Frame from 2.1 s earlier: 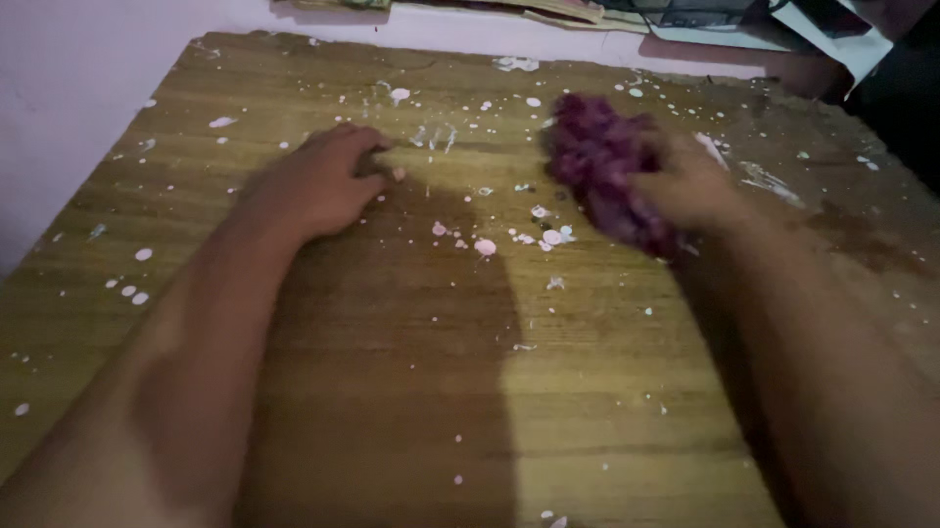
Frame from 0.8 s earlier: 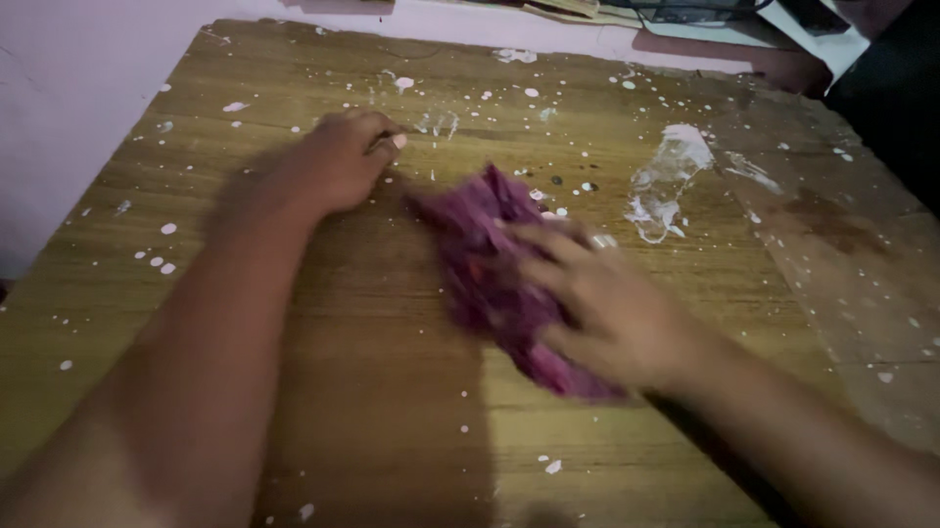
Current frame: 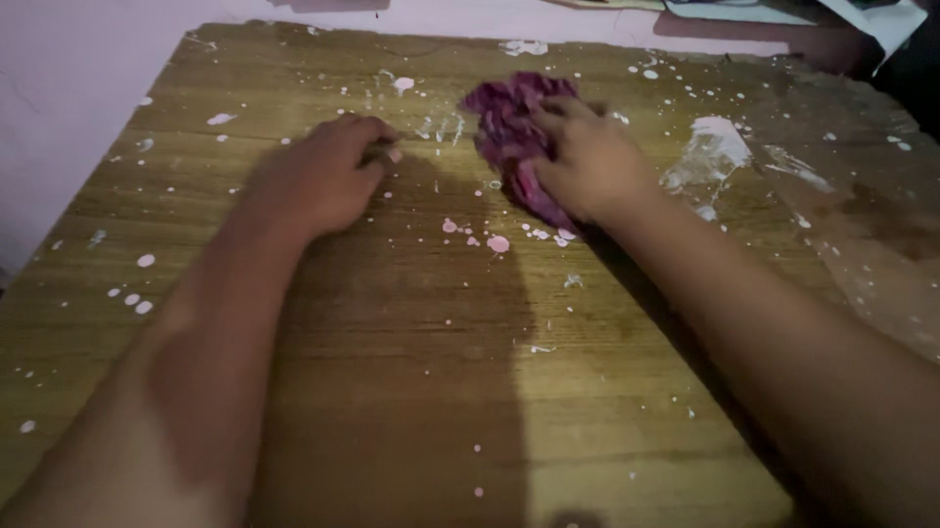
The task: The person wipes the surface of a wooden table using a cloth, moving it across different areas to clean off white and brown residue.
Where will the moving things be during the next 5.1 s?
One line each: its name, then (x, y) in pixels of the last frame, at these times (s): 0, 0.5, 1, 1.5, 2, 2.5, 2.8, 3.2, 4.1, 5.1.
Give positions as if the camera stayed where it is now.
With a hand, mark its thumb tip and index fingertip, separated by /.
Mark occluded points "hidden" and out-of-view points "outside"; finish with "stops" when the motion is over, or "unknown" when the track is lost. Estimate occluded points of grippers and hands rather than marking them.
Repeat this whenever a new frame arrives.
crumpled purple cloth: (521, 139) (636, 358) (579, 267) (589, 253) (587, 259) (569, 235) (545, 180) (574, 307) (740, 343) (705, 477)
left hand: (392, 156)/(384, 143) (393, 169)/(383, 137) (392, 189)/(385, 140) (386, 186)/(380, 141) (401, 185)/(379, 141) (403, 180)/(385, 148) (398, 185)/(379, 141) (396, 183)/(378, 149) (387, 193)/(385, 155) outside/(205, 430)
right hand: (535, 168)/(538, 114) (676, 438)/(624, 317) (633, 310)/(580, 240) (628, 299)/(587, 225) (625, 310)/(603, 205) (607, 281)/(587, 220) (567, 227)/(565, 156) (618, 350)/(581, 296) (787, 404)/(743, 344) outside/(732, 481)

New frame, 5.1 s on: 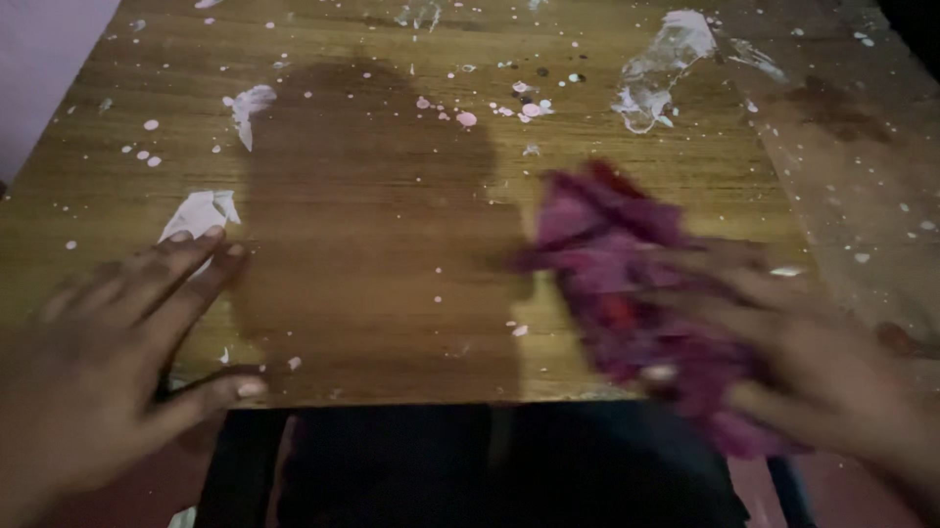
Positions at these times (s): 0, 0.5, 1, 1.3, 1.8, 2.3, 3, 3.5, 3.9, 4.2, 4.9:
crumpled purple cloth: (634, 301) (411, 327) (664, 323) (905, 296) outside (903, 313) outside outside outside outside (705, 361)
left hand: (249, 380)/(224, 255) (261, 392)/(224, 260) (287, 403)/(242, 252) (462, 426)/(475, 271) (705, 426)/(729, 283) (692, 434)/(714, 282) (705, 425)/(715, 279) (685, 430)/(697, 289) (696, 421)/(685, 287) (679, 418)/(676, 299) (675, 414)/(744, 332)
right hand: (692, 379)/(656, 304) (443, 436)/(413, 320) (736, 413)/(682, 329) outside/(923, 319) outside (832, 383)/(815, 319) outside outside outside outside outside/(787, 191)

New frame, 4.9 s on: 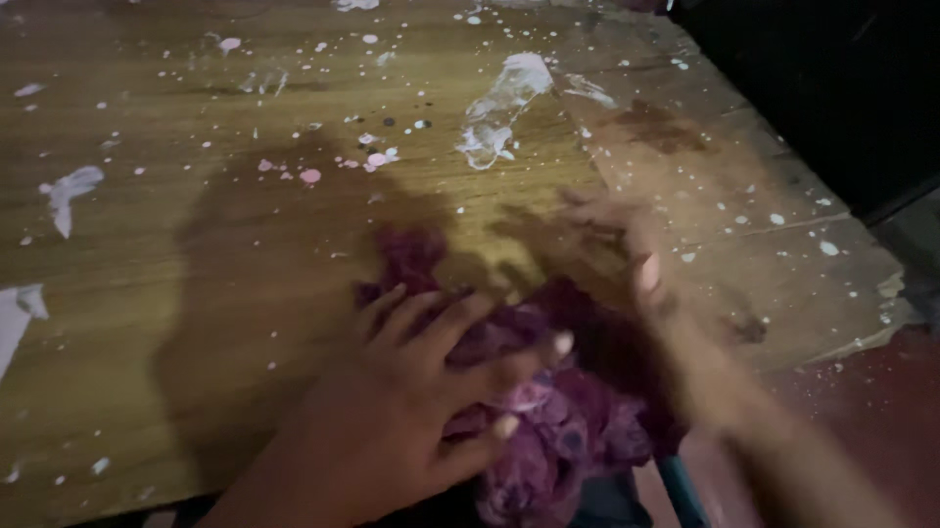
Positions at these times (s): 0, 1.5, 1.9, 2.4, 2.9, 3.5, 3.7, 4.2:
crumpled purple cloth: (529, 384) (555, 342) (629, 321) (219, 427) (504, 347) (225, 382) (475, 361) (8, 452)
left hand: (513, 440)/(552, 352) (577, 488)/(581, 388) (692, 453)/(686, 348) outside/(249, 433) (536, 449)/(543, 371) (278, 492)/(274, 377) (506, 494)/(512, 419) (58, 527)/(63, 460)
right hand: (667, 283)/(566, 220) (635, 292)/(621, 264) (634, 291)/(628, 272) (605, 302)/(600, 275) (549, 327)/(549, 269) (553, 317)/(569, 282) (563, 321)/(574, 284) (573, 319)/(578, 283)

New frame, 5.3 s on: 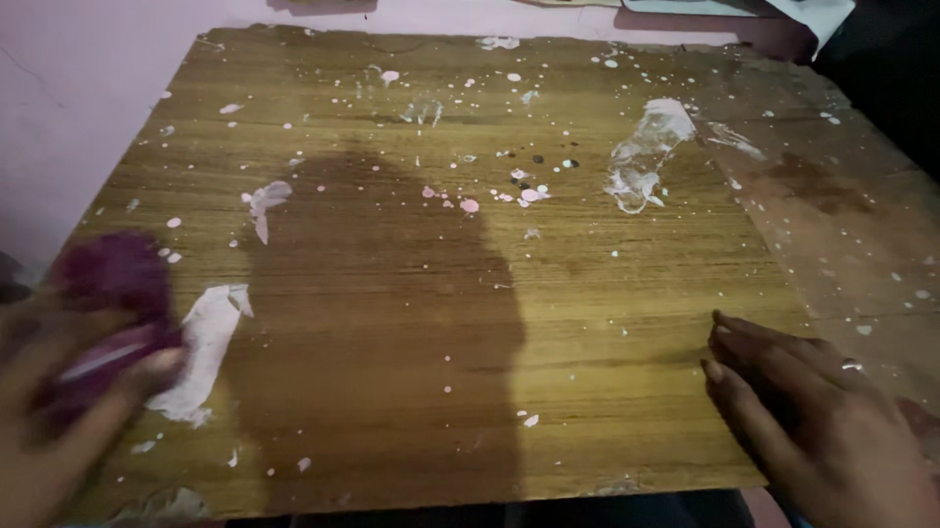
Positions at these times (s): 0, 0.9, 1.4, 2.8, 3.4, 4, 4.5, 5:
crumpled purple cloth: (110, 323) (380, 334) (188, 373) (193, 259) (137, 407) (255, 143) (135, 381) (266, 164)
left hand: (153, 372)/(120, 335) (348, 339)/(333, 259) (113, 477)/(54, 384) (147, 313)/(134, 245) (111, 486)/(30, 407) (205, 170)/(201, 123) (48, 452)/(33, 377) (211, 173)/(208, 124)
right hand: (714, 378)/(722, 343) (432, 362)/(393, 251) (433, 276)/(399, 215) (279, 231)/(241, 193) (297, 200)/(278, 180) (340, 163)/(329, 157) (339, 165)/(331, 154) (335, 152)/(324, 137)

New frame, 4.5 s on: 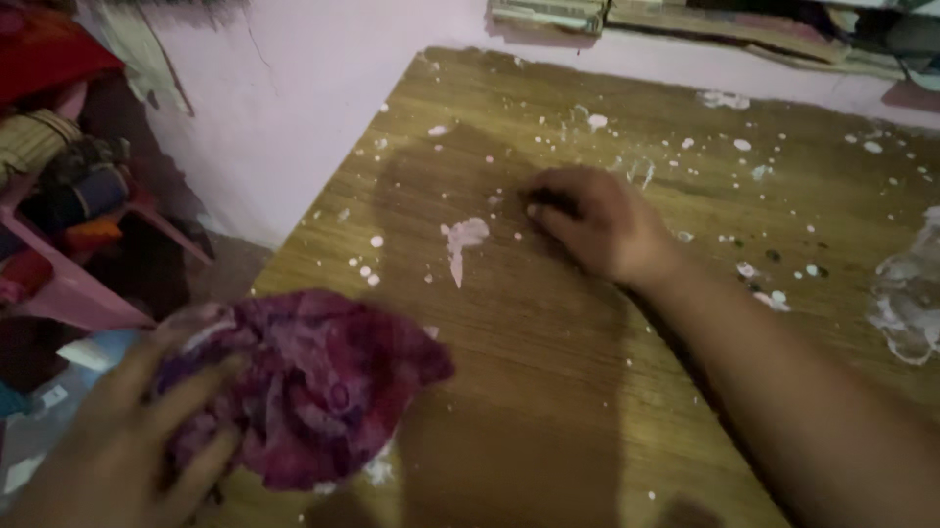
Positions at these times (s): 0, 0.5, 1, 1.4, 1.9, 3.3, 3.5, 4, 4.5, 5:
crumpled purple cloth: (308, 384) (462, 193) (464, 190) (457, 194) (501, 103) (506, 75) (499, 75) (440, 190) (520, 79) (466, 110)
left hand: (231, 433)/(238, 359) (413, 193)/(424, 146) (421, 212)/(409, 172) (403, 216)/(401, 159) (468, 117)/(479, 84) (489, 77)/(456, 28) (461, 90)/(436, 48) (394, 211)/(372, 147) (497, 79)/(481, 45) (425, 136)/(409, 90)
right hand: (538, 213)/(529, 197) (543, 202)/(532, 182) (550, 197)/(543, 174) (568, 200)/(557, 170) (574, 140)/(574, 127) (577, 145)/(575, 136) (576, 138)/(574, 129) (575, 136)/(576, 119) (577, 139)/(575, 131) (574, 137)/(576, 117)

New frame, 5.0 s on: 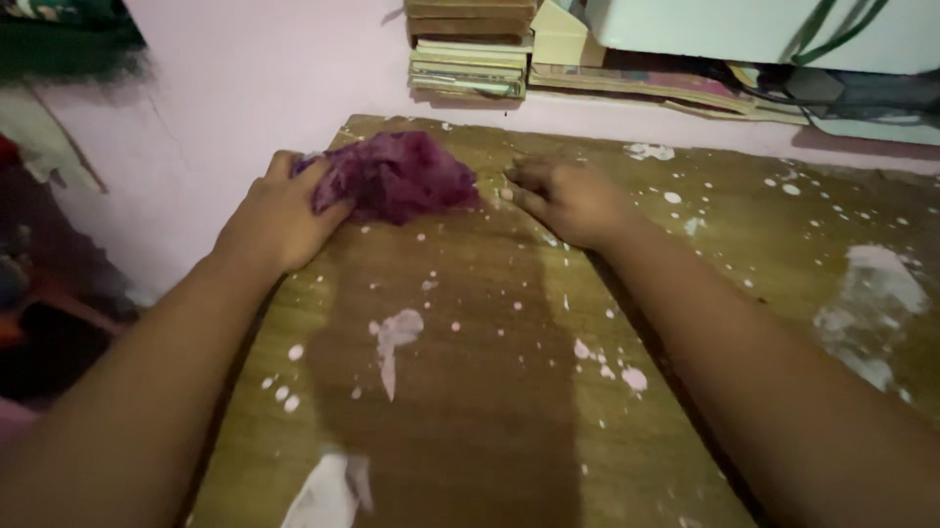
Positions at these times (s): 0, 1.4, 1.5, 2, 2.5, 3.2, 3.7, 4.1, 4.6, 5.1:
crumpled purple cloth: (392, 176) (325, 368) (351, 312) (385, 229) (277, 425) outside outside outside outside outside
left hand: (349, 208)/(329, 159) (245, 399)/(241, 321) (279, 341)/(272, 263) (333, 251)/(315, 198) (170, 518)/(165, 405) outside outside outside outside outside
right hand: (507, 197)/(508, 174) (476, 382)/(461, 323) (472, 388)/(457, 325) (464, 391)/(468, 298) (457, 429)/(456, 319) outside outside outside outside outside

